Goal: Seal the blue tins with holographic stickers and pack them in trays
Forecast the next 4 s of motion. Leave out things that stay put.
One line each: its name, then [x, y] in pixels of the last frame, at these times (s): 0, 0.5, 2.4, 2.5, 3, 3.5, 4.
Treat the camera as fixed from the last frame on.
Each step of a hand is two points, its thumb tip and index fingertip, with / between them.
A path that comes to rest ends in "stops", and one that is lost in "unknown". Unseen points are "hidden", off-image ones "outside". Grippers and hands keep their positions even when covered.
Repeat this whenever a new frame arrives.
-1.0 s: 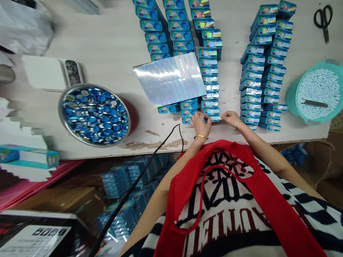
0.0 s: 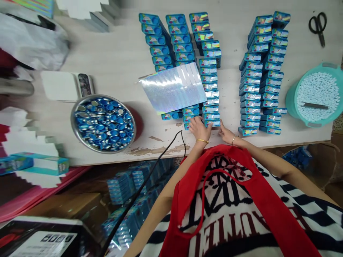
row of blue tins: [209, 74] [210, 76] [224, 83] [224, 82] [230, 78] stops
left hand: [211, 123]/[202, 120] [215, 128]/[216, 106] unknown

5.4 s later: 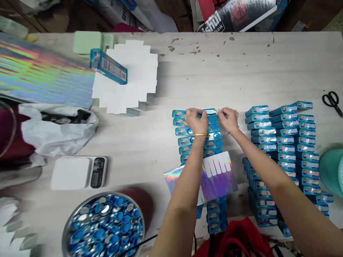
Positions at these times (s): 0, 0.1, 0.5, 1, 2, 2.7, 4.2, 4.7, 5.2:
holographic sticker strip: hidden hidden hidden hidden [204, 179] [214, 136] [211, 120] stops
left hand: [203, 112]/[203, 115] [204, 113]/[203, 115] [204, 114]/[189, 108] [201, 134]/[201, 129] [201, 178]/[200, 180] [203, 134]/[198, 139] [205, 117]/[195, 115] [196, 163]/[198, 160] [196, 182]/[196, 183]
right hand: [218, 111]/[220, 118] [218, 112]/[219, 118] [220, 119]/[214, 112] [221, 134]/[217, 126] [205, 155]/[206, 154] [229, 131]/[226, 138] [223, 127]/[217, 122] [204, 164]/[202, 158] [203, 162]/[203, 156]

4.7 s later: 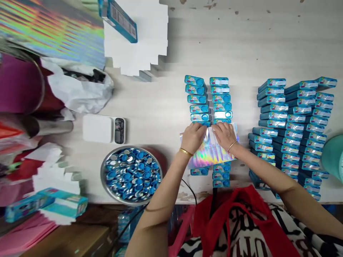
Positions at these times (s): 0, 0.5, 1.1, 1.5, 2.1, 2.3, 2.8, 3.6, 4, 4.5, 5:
holographic sticker strip: hidden [208, 141] [226, 105] [225, 98] stops
holographic sticker strip: hidden hidden hidden hidden hidden hidden hidden hidden [193, 150] [209, 130] [225, 106]
left hand: [205, 130]/[207, 128] [206, 142]/[206, 144] [218, 103]/[216, 106] [218, 98]/[217, 99] [217, 99]/[207, 91] [204, 117]/[206, 114] [200, 133]/[203, 131] [192, 134]/[195, 133] [192, 151]/[192, 152] [202, 129]/[197, 132] [218, 105]/[216, 106]
right hand: [212, 131]/[210, 127] [212, 129]/[211, 125] [233, 101]/[235, 111] [231, 96]/[232, 103] [235, 108]/[230, 101] [223, 117]/[219, 108] [212, 132]/[207, 125] [198, 130]/[201, 131] [196, 129]/[197, 129] [214, 128]/[216, 133] [232, 104]/[234, 109]

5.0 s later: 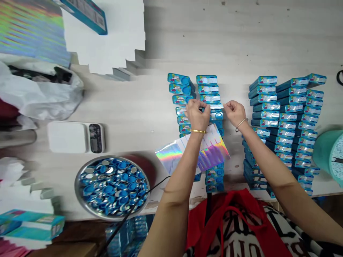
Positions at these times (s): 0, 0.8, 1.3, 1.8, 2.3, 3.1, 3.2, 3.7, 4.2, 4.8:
holographic sticker strip: hidden hidden hidden [175, 161] [190, 141] [218, 115] stops
left hand: [207, 106]/[206, 107] [211, 106]/[196, 96] [173, 144]/[175, 139] [174, 163]/[173, 165] [184, 144]/[177, 148] [209, 115]/[209, 118] [210, 116]/[209, 117] [211, 115]/[197, 106] [167, 145]/[166, 139] [172, 159]/[176, 157]
right hand: [223, 104]/[225, 110] [224, 117]/[220, 108] [188, 141]/[181, 136] [188, 139]/[183, 134] [194, 145]/[200, 146] [225, 114]/[228, 121] [225, 113]/[228, 121] [225, 123]/[220, 114] [183, 142]/[180, 134] [175, 144]/[181, 145]

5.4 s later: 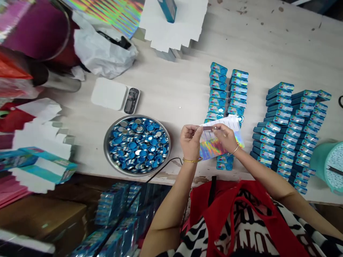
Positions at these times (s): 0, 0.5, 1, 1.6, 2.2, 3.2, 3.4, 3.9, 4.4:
holographic sticker sheet: [220, 138] [220, 138] [220, 138] [220, 138] [215, 144] stops
holographic sticker strip: [208, 128] [242, 112] [239, 112] stops
holographic sticker strip: hidden hidden hidden hidden hidden [203, 146] [223, 135] [242, 119] [240, 118]
left hand: [201, 126]/[197, 130] [235, 110]/[234, 112] [233, 110]/[233, 112] [212, 113]/[206, 103] [192, 135]/[196, 132] [197, 144]/[193, 146] [215, 134]/[211, 135] [234, 117]/[233, 118] [233, 118]/[231, 117]
right hand: [216, 128]/[212, 130] [249, 111]/[248, 119] [244, 112]/[242, 117] [244, 116]/[241, 108] [198, 130]/[200, 134] [210, 146]/[211, 147] [230, 133]/[230, 139] [248, 119]/[249, 124] [244, 119]/[244, 124]

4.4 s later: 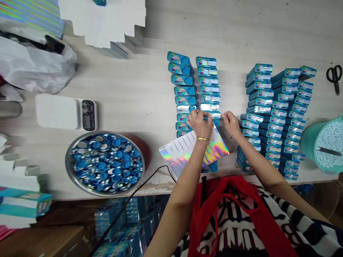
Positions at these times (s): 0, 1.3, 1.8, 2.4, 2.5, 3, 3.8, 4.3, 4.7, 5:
holographic sticker sheet: [193, 148] [201, 158] [199, 157] [201, 157] [201, 157] [201, 157] [199, 159] [213, 188] [226, 200] [244, 215]
holographic sticker strip: hidden hidden [161, 179] [209, 138] [214, 127] [214, 123] [212, 131] hidden hidden hidden
left hand: [208, 115]/[206, 115] [165, 155]/[172, 149] [155, 188]/[152, 189] [200, 135]/[197, 138] [206, 127]/[205, 129] [208, 123]/[207, 123] [177, 160]/[170, 159] unknown
right hand: [222, 114]/[223, 119] [174, 146]/[176, 150] [171, 151]/[175, 148] [214, 134]/[217, 140] [221, 126]/[223, 132] [220, 122]/[221, 127] [218, 156]/[221, 143] [233, 187]/[232, 165] [259, 200]/[254, 184] [277, 202]/[271, 184]

